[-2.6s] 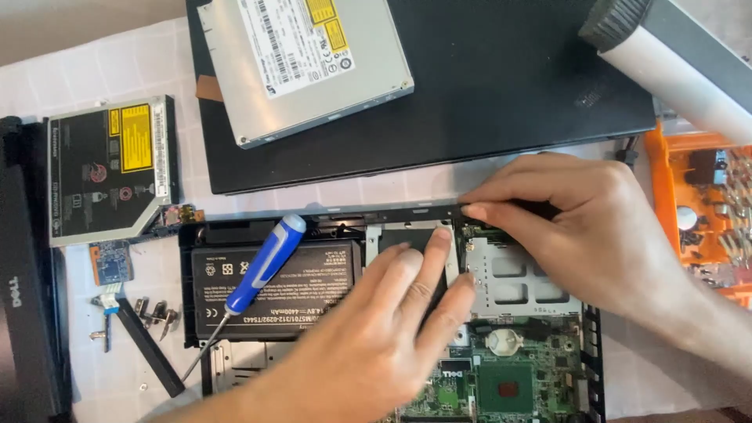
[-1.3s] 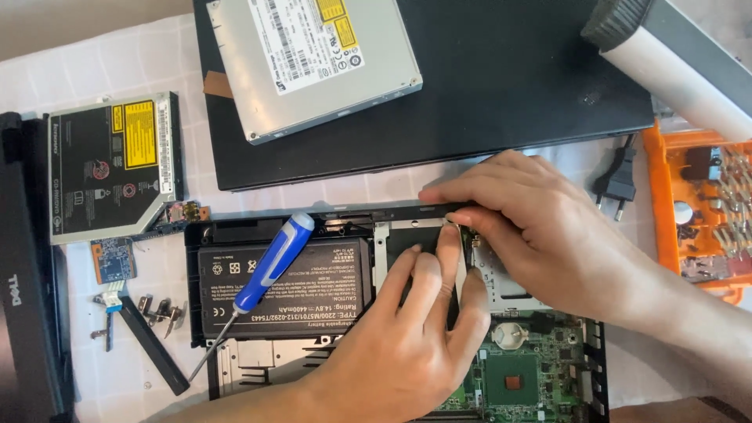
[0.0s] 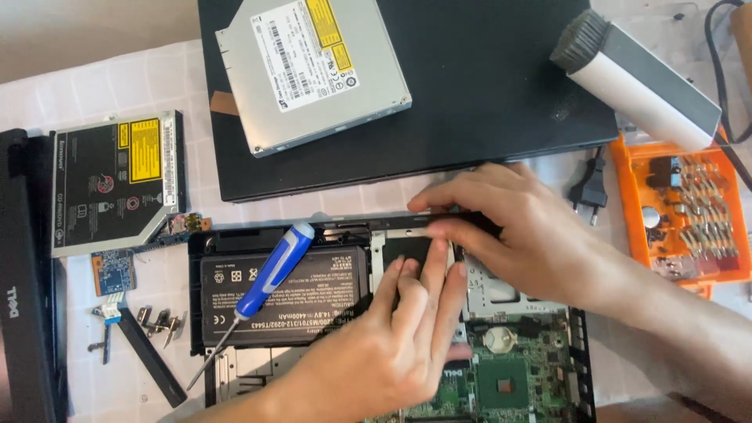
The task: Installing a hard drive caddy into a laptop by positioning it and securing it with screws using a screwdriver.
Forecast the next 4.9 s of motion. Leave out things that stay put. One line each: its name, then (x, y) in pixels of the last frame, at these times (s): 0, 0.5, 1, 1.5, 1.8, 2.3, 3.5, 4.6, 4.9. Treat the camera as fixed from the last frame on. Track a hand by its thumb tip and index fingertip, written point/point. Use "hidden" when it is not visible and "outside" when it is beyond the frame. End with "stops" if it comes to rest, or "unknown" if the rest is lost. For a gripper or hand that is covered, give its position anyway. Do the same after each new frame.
left hand: (473, 356)/(462, 272) (474, 339)/(464, 279) (456, 380)/(416, 278) (446, 371)/(390, 294) (448, 368)/(388, 298) (445, 363)/(388, 315) (490, 346)/(466, 283) (483, 329)/(478, 312) (477, 337)/(445, 353)
right hand: (437, 225)/(416, 204) (436, 220)/(415, 211) (422, 248)/(412, 217) (411, 244)/(380, 217) (424, 242)/(379, 212) (417, 231)/(388, 213) (475, 229)/(435, 209) (466, 226)/(425, 213) (453, 234)/(427, 215)

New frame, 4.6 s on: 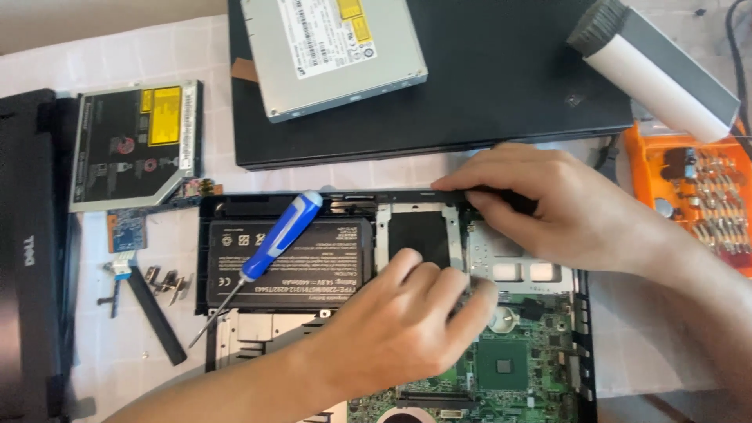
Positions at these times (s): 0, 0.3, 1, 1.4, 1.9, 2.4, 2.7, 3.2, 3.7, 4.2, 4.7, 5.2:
left hand: (486, 299)/(483, 284) (480, 308)/(448, 322) (468, 298)/(449, 319) (482, 326)/(483, 290) (412, 340)/(382, 227) (413, 321)/(388, 284) (409, 329)/(380, 265) (412, 337)/(374, 232) (458, 353)/(448, 234) (488, 318)/(469, 243) (488, 310)/(472, 300) (487, 308)/(460, 316)
right hand: (477, 199)/(436, 185) (463, 207)/(437, 188) (469, 207)/(440, 178) (466, 212)/(433, 187) (461, 204)/(428, 179) (464, 204)/(431, 180) (446, 233)/(442, 194) (473, 178)/(455, 179) (479, 164)/(465, 169) (477, 174)/(457, 170) (470, 193)/(442, 180) (469, 189)/(436, 182)

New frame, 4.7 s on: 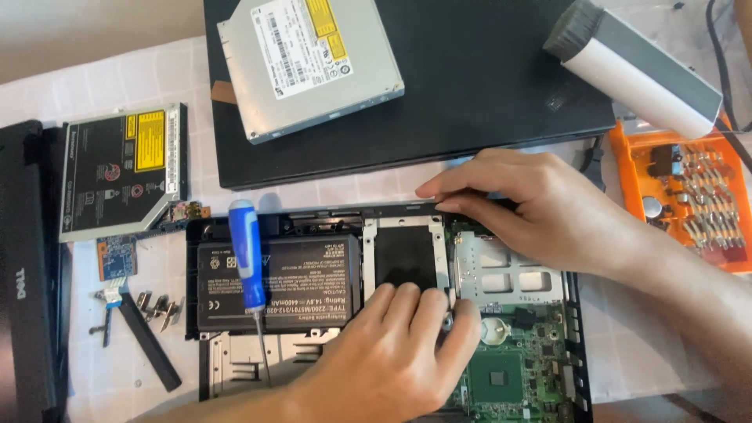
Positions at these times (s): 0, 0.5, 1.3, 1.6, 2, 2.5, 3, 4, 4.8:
left hand: (476, 322)/(460, 311) (474, 319)/(448, 328) (380, 270)/(349, 230) (340, 234)/(336, 222) (338, 222)/(337, 201) (349, 221)/(344, 213) (350, 217)/(356, 202) (377, 208)/(393, 208) (383, 213)/(394, 222)
right hand: (451, 204)/(423, 192) (450, 199)/(418, 194) (425, 280)/(431, 206) (424, 250)/(408, 214) (389, 355)/(372, 282) (406, 346)/(388, 314) (402, 344)/(388, 323) (401, 345)/(401, 340) (405, 351)/(400, 351)

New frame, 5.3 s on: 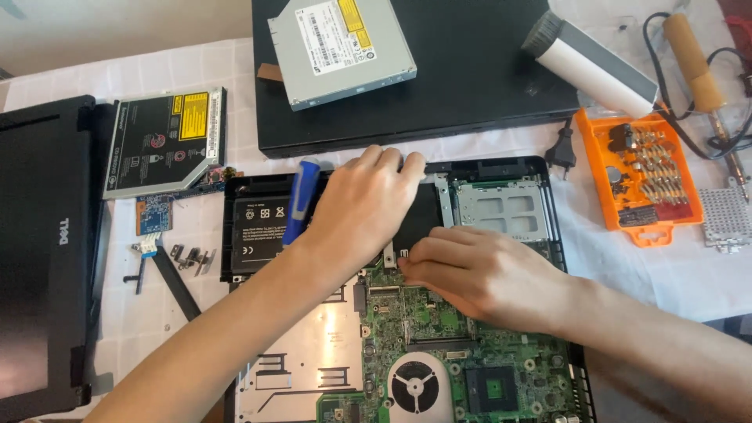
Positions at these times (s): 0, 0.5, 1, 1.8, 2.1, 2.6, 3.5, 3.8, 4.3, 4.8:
silver and black hard drive caddy: (421, 221) (422, 218) (428, 215) (435, 236) (410, 218) (403, 224) (428, 212) (428, 212) (427, 208) (429, 201)
left hand: (383, 177)/(402, 177) (454, 295)/(480, 217) (446, 281)/(463, 225) (442, 273)/(484, 269) (441, 281)/(449, 233) (434, 280)/(464, 240) (449, 253)/(468, 259) (438, 253)/(461, 259) (445, 285)/(461, 262) (447, 251)/(465, 263)
right hand: (413, 281)/(410, 277) (464, 147)/(450, 140) (473, 145)/(455, 143) (471, 152)/(456, 144) (472, 157)/(456, 146) (473, 154)/(456, 147) (467, 191)/(467, 166) (466, 187)/(471, 171) (469, 186)/(477, 154) (479, 183)/(464, 105)

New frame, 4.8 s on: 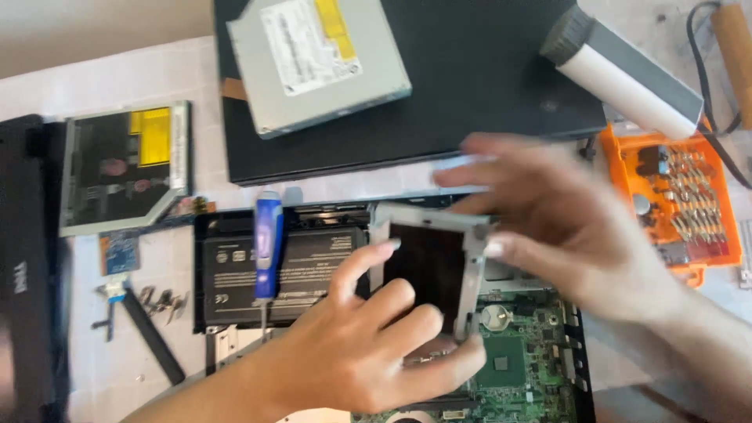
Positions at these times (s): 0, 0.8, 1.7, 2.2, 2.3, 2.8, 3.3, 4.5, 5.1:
silver and black hard drive caddy: (427, 268) (389, 262) (419, 275) (419, 275) (418, 275) (416, 279) (415, 283) (421, 294) (419, 234)
blue and grey screwdriver: (267, 267) (267, 274) (175, 335) (302, 371) (289, 364) (280, 249) (286, 240) (302, 202) (255, 265)
left hand: (447, 339)/(469, 351) (303, 271)/(248, 225) (207, 349)/(119, 319) (349, 367)/(265, 393) (347, 366)/(284, 368) (314, 259)/(300, 222) (325, 254)/(301, 207) (346, 233)/(311, 177) (239, 316)/(273, 285)
right hand: (488, 243)/(473, 145) (414, 254)/(381, 222) (425, 262)/(405, 217) (422, 270)/(408, 220) (419, 271)/(407, 222) (418, 264)/(406, 218) (405, 265)/(385, 224) (411, 305)/(379, 256) (432, 258)/(431, 204)

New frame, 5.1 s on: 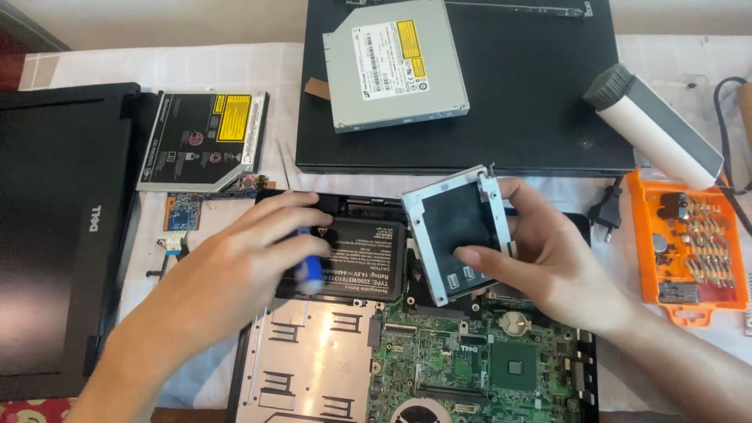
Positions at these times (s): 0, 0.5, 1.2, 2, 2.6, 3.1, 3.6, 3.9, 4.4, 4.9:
silver and black hard drive caddy: (458, 234) (451, 238) (436, 243) (448, 246) (446, 250) (451, 253) (457, 258) (453, 256) (454, 261) (451, 263)
blue and grey screwdriver: (303, 241) (286, 226) stops
left hand: (283, 283)/(321, 259) (414, 246)/(411, 186) (408, 223)/(409, 196) (422, 240)/(424, 194) (424, 310)/(436, 205) (426, 306)/(416, 253) (432, 312)/(422, 260) (433, 312)/(419, 262) (440, 342)/(487, 260) (447, 330)/(467, 258)
right hand: (468, 256)/(471, 210) (455, 275)/(458, 203) (493, 270)/(484, 159) (477, 316)/(467, 198) (478, 317)/(464, 199) (508, 285)/(485, 206) (510, 284)/(500, 214) (505, 277)/(494, 213) (503, 264)/(491, 208) (510, 281)/(501, 252)

